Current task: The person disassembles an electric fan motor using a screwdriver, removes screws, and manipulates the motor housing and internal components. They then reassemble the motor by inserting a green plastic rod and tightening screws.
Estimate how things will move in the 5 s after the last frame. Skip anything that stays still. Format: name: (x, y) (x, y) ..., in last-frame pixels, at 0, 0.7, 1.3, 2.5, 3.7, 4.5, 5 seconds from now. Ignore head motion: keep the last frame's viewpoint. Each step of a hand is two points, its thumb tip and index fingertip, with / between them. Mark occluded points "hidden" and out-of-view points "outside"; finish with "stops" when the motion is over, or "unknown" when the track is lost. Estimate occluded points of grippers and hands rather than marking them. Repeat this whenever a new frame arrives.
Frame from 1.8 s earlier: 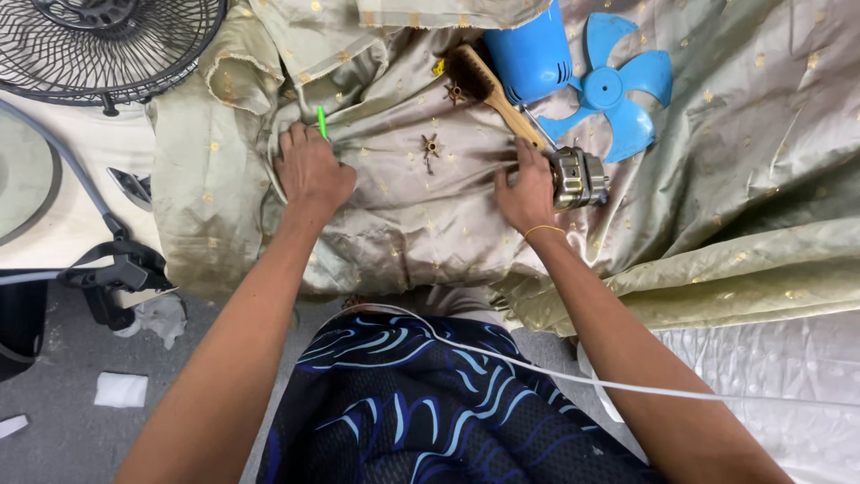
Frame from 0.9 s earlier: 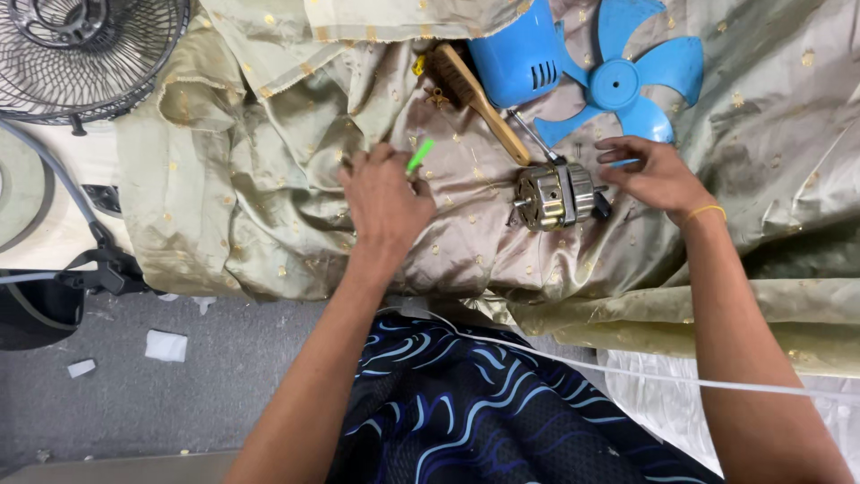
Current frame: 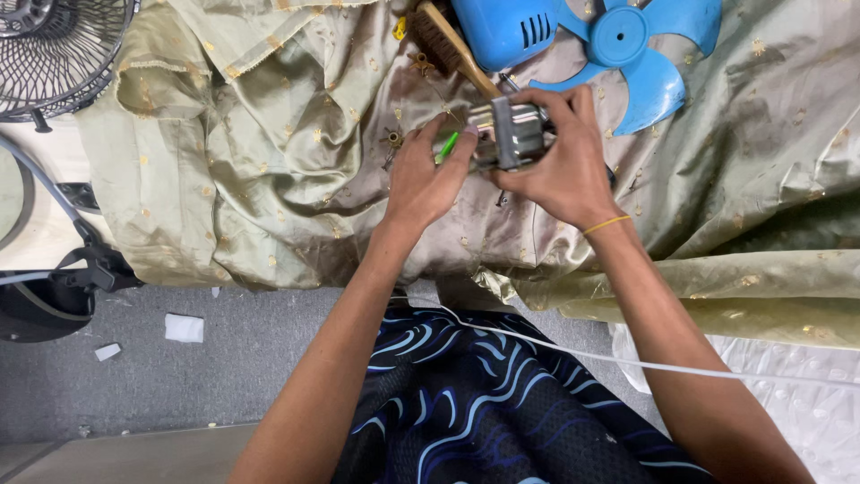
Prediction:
metal fan motor: (507, 133) (343, 150) (343, 168) stops
wooden brush: (451, 51) (451, 51) (451, 51) (443, 27) (533, 46) stops
black-handled screwdriver: (511, 85) (511, 85) (567, 118) hidden (599, 167) stops
gold satin cloth: (477, 168) (477, 168) (477, 168) (497, 137) (533, 142) stops
left hand: (473, 134)/(439, 113) (372, 181)/(307, 136) (408, 102)/(416, 60) outside (497, 199)/(519, 157) (497, 211)/(500, 192) (496, 198)/(497, 186)
right hand: (498, 178)/(522, 101) (457, 179)/(444, 160) (574, 133)/(579, 117) (457, 63)/(478, 36) (629, 226)/(657, 188) (608, 231)/(605, 218) (576, 247)/(568, 233)

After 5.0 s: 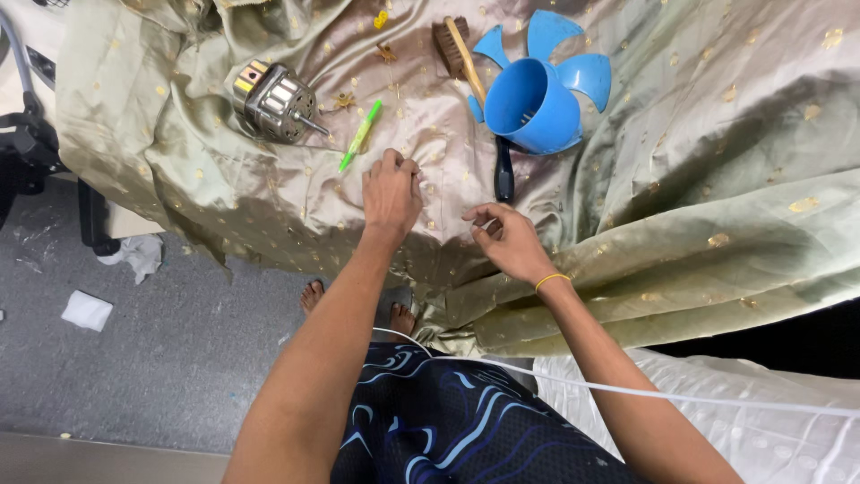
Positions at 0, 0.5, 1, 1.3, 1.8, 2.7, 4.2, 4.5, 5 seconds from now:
metal fan motor: (274, 101) (274, 101) (274, 101) (274, 101) (274, 101) (274, 101) (295, 127) (312, 98) (337, 106)
gold satin cloth: (464, 155) (464, 155) (464, 155) (464, 155) (464, 155) (464, 155) (426, 76) (402, 77) (405, 106)
left hand: (413, 181)/(415, 170) (398, 176)/(398, 166) (401, 170)/(397, 164) (408, 147)/(403, 145) (370, 91)/(369, 91) (268, 47)/(269, 51) (177, 109)/(182, 127) (196, 51)/(214, 68) (271, 19)/(288, 32)
right hand: (474, 230)/(469, 218) (452, 229)/(447, 223) (469, 204)/(470, 190) (425, 186)/(430, 173) (415, 181)/(426, 168) (409, 104)/(413, 108) (289, 163)/(282, 87) (271, 120)/(303, 59) (299, 113)/(328, 59)

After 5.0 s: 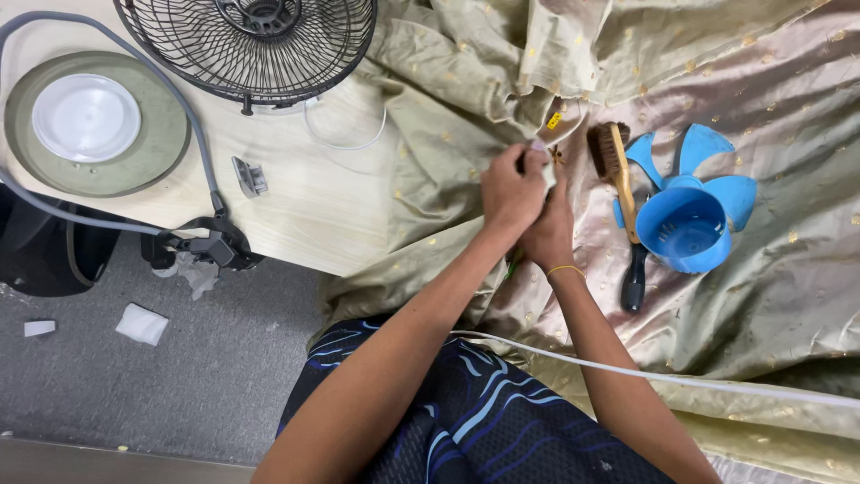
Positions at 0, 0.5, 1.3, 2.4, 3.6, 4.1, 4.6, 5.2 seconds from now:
metal fan motor: (547, 212) (560, 214) (541, 195) stops
gold satin cloth: (605, 215) (635, 238) (590, 262) (643, 253) (626, 162) (640, 163) (571, 171) (554, 136)
left hand: (540, 153)/(543, 158) (445, 138)/(453, 135) (525, 263)/(518, 257) (600, 227)/(577, 246) (516, 130)/(502, 105) (502, 158)/(441, 92) (436, 58)/(435, 39) outside
right hand: (509, 216)/(549, 168) (568, 261)/(607, 210) (700, 231)/(711, 228) (755, 244)/(741, 240) (568, 76)/(563, 71) (644, 40)/(664, 16) (497, 110)/(522, 61) outside

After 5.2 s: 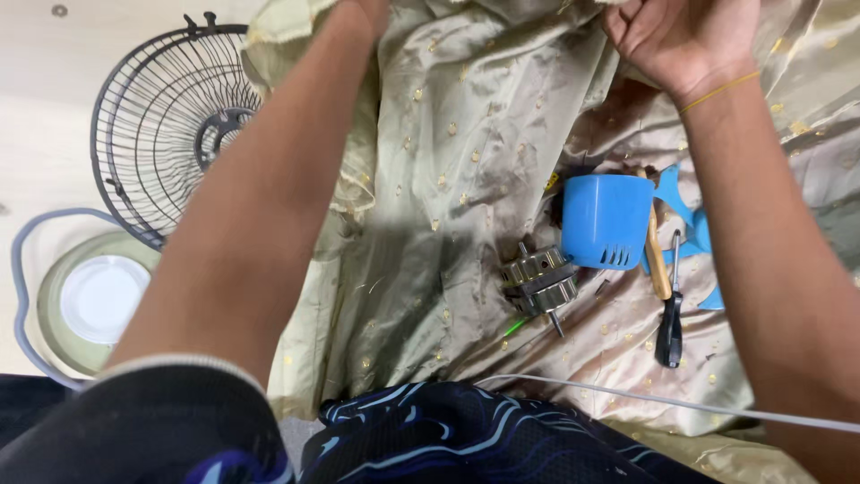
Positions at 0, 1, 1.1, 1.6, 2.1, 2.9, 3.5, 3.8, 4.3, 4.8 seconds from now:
metal fan motor: (540, 280) (540, 280) (540, 280) (591, 266) (635, 322) stops
blue plastic motor housing: (606, 221) (672, 225) (614, 198) stops
blue fan blade: (699, 231) (699, 231) (699, 231) (742, 188) (815, 116) (443, 47) stops
gold satin cloth: (551, 215) (603, 237) stops
right hand: outside (753, 208)/(720, 207) (733, 212)/(705, 200) (720, 226)/(766, 204) (837, 196)/(840, 174) (789, 282)/(789, 263) (734, 307)/(736, 300) (749, 271)/(748, 263) (727, 306)/(729, 296) (654, 352)/(652, 337)

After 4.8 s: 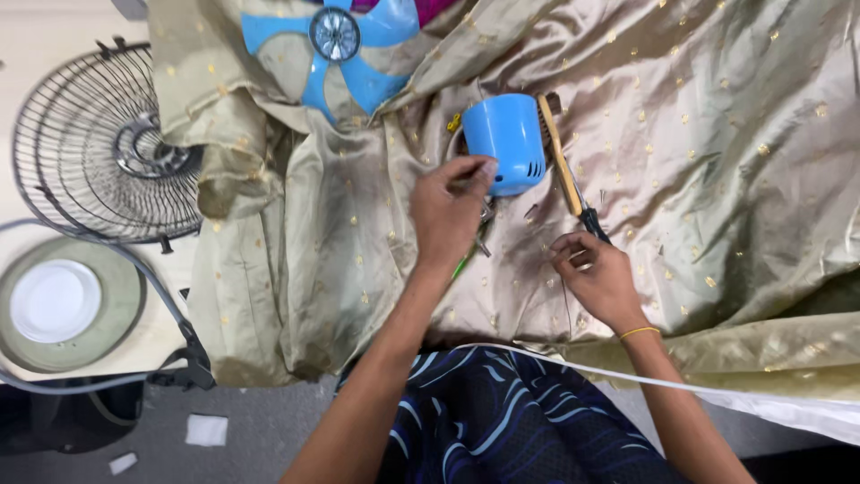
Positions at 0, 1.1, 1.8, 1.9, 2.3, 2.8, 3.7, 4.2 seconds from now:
metal fan motor: (481, 219) (468, 210) (447, 194) (447, 197) (446, 195) (445, 193) (468, 195) (468, 196)
left hand: (487, 170)/(486, 162) (433, 206)/(426, 204) (429, 182)/(428, 173) (431, 186)/(432, 175) (433, 196)/(437, 191) (421, 182)/(432, 168) (437, 201)/(437, 198) (429, 215)/(430, 212)
right hand: (560, 262)/(558, 250) (478, 221)/(474, 242) (463, 216)/(457, 230) (465, 219)/(457, 227) (466, 225)/(452, 236) (469, 225)/(467, 234) (495, 246)/(489, 242) (471, 227)/(466, 243)

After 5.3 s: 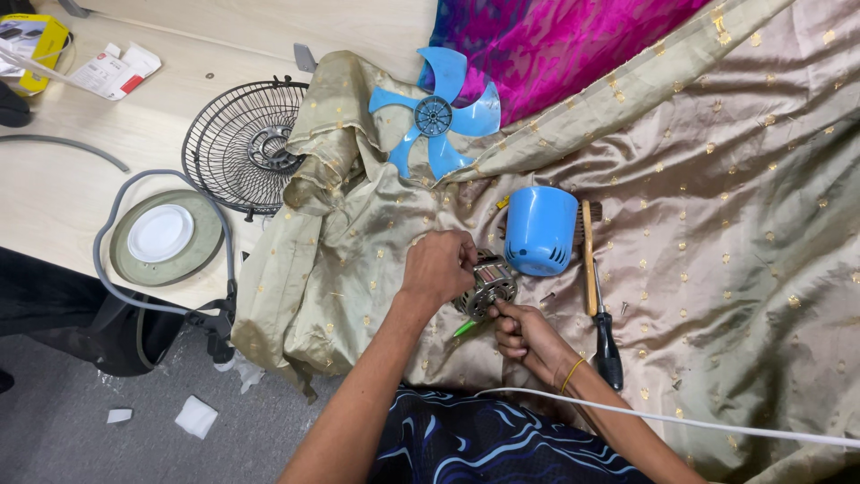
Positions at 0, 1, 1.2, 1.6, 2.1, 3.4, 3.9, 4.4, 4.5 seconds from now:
metal fan motor: (486, 284) (472, 258) (462, 249) (462, 249) (462, 249) (462, 249) (462, 249) (466, 243) (468, 243)
black-handled screwdriver: (606, 339) (606, 339) (606, 339) (606, 339) (606, 339) (637, 322) stops
gold satin cloth: (564, 269) (564, 269) (564, 269) (555, 282) (534, 286) (539, 280) stops
left hand: (461, 269)/(468, 262) (433, 267)/(427, 264) (404, 310)/(396, 303) (384, 320)/(378, 318) (270, 334)/(263, 327) (354, 320)/(330, 279) (372, 327)/(317, 278) (475, 276)/(427, 214) (480, 283)/(430, 214)
right hand: (501, 301)/(494, 316) (484, 275)/(469, 283) (491, 283)/(492, 276) (478, 333)/(489, 298) (563, 320)/(579, 293) (623, 323)/(644, 317) (625, 327)/(644, 331) (626, 324)/(641, 322) (626, 325)/(642, 319)

